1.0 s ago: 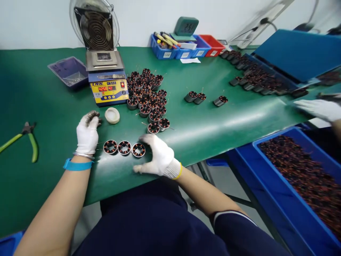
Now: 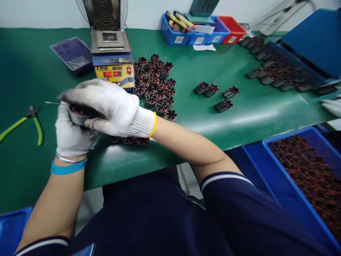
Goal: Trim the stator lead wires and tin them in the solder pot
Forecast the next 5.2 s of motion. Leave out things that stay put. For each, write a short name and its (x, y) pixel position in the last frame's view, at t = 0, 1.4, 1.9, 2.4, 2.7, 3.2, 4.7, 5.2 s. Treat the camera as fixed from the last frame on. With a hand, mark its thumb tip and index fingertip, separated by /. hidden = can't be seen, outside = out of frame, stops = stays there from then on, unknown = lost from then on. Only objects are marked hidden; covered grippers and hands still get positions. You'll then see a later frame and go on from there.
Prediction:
copper-wound stator: (83, 114) hidden (72, 126) (86, 118) (91, 114) (77, 114) (128, 125) (127, 102)
right hand: (85, 124)/(64, 93) (72, 110)/(69, 115) (54, 106)/(60, 106) (71, 101)/(76, 104) (102, 93)/(101, 99) (143, 74)/(142, 80) (138, 130)/(119, 109) (130, 111)/(124, 96)

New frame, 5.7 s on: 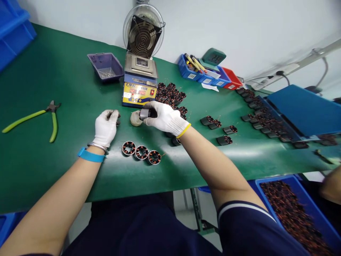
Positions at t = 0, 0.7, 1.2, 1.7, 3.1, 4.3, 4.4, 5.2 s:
copper-wound stator: (147, 113) (145, 114) (155, 111) (156, 99) (164, 51) (186, 152) (186, 151) (166, 147)
left hand: (117, 111)/(118, 116) (120, 111)/(119, 115) (120, 112)/(120, 115) (120, 112)/(118, 109) (123, 113)/(121, 112) (118, 115)/(116, 109) (120, 117)/(116, 109) (138, 139)/(139, 138)
right hand: (146, 121)/(144, 107) (146, 121)/(143, 107) (153, 119)/(151, 105) (154, 104)/(153, 92) (165, 52)/(164, 59) (181, 158)/(186, 143) (180, 158)/(188, 143) (160, 154)/(168, 140)

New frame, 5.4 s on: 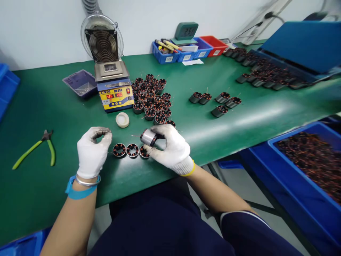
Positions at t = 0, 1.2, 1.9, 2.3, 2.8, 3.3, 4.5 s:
copper-wound stator: (149, 137) (156, 149) stops
copper-wound stator: (170, 124) (170, 124) (174, 127) (104, 139) (95, 136) (89, 138) (121, 140)
left hand: (110, 134)/(110, 132) (96, 127)/(95, 126) (97, 127)/(98, 125) unknown
right hand: (146, 145)/(151, 130) (167, 141)/(168, 128) (168, 129)/(172, 129) (105, 154)/(105, 138) (105, 126)/(107, 124) (86, 128)/(95, 122) (127, 141)/(112, 130)

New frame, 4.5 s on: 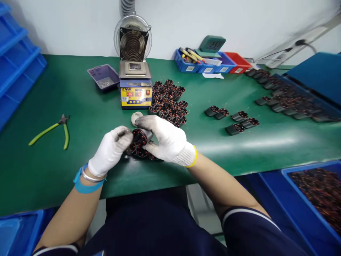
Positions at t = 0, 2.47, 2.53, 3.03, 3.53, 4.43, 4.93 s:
copper-wound stator: (140, 138) hidden hidden (136, 53) (149, 85) (175, 150) hidden
copper-wound stator: (173, 126) (173, 126) (173, 126) (173, 126) (173, 126) (172, 125) (129, 142)
left hand: (137, 133)/(132, 141) (121, 116)/(121, 118) (121, 116)/(121, 118) (121, 116)/(122, 118) (121, 116)/(121, 118) (120, 119)/(119, 116) (108, 118)/(125, 126)
right hand: (145, 140)/(133, 126) (131, 51)/(132, 47) (132, 52)/(133, 48) (131, 47)/(142, 45) unknown

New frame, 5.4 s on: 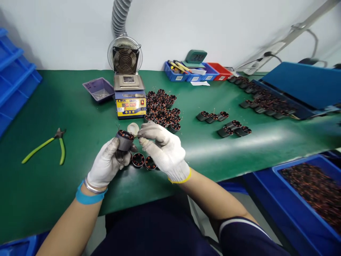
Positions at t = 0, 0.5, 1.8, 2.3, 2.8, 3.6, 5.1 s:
copper-wound stator: (127, 150) (125, 146) (150, 148) (150, 150) (148, 151) (142, 129) hidden
right hand: (141, 140)/(139, 140) (132, 140)/(128, 144) (152, 155)/(144, 136) (150, 159)/(144, 139) (146, 160)/(142, 140) (142, 134)/(137, 125) (131, 70)/(132, 63)

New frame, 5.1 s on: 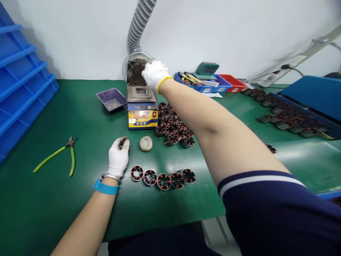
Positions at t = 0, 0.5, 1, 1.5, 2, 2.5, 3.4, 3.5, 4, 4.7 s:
copper-wound stator: hidden hidden (202, 142) (159, 162) (159, 162) (159, 162) (159, 162) (159, 162) (159, 162) hidden
copper-wound stator: (188, 142) (188, 142) (188, 142) (188, 142) (188, 145) (147, 167) (143, 179) (139, 167) (143, 171) (158, 167)

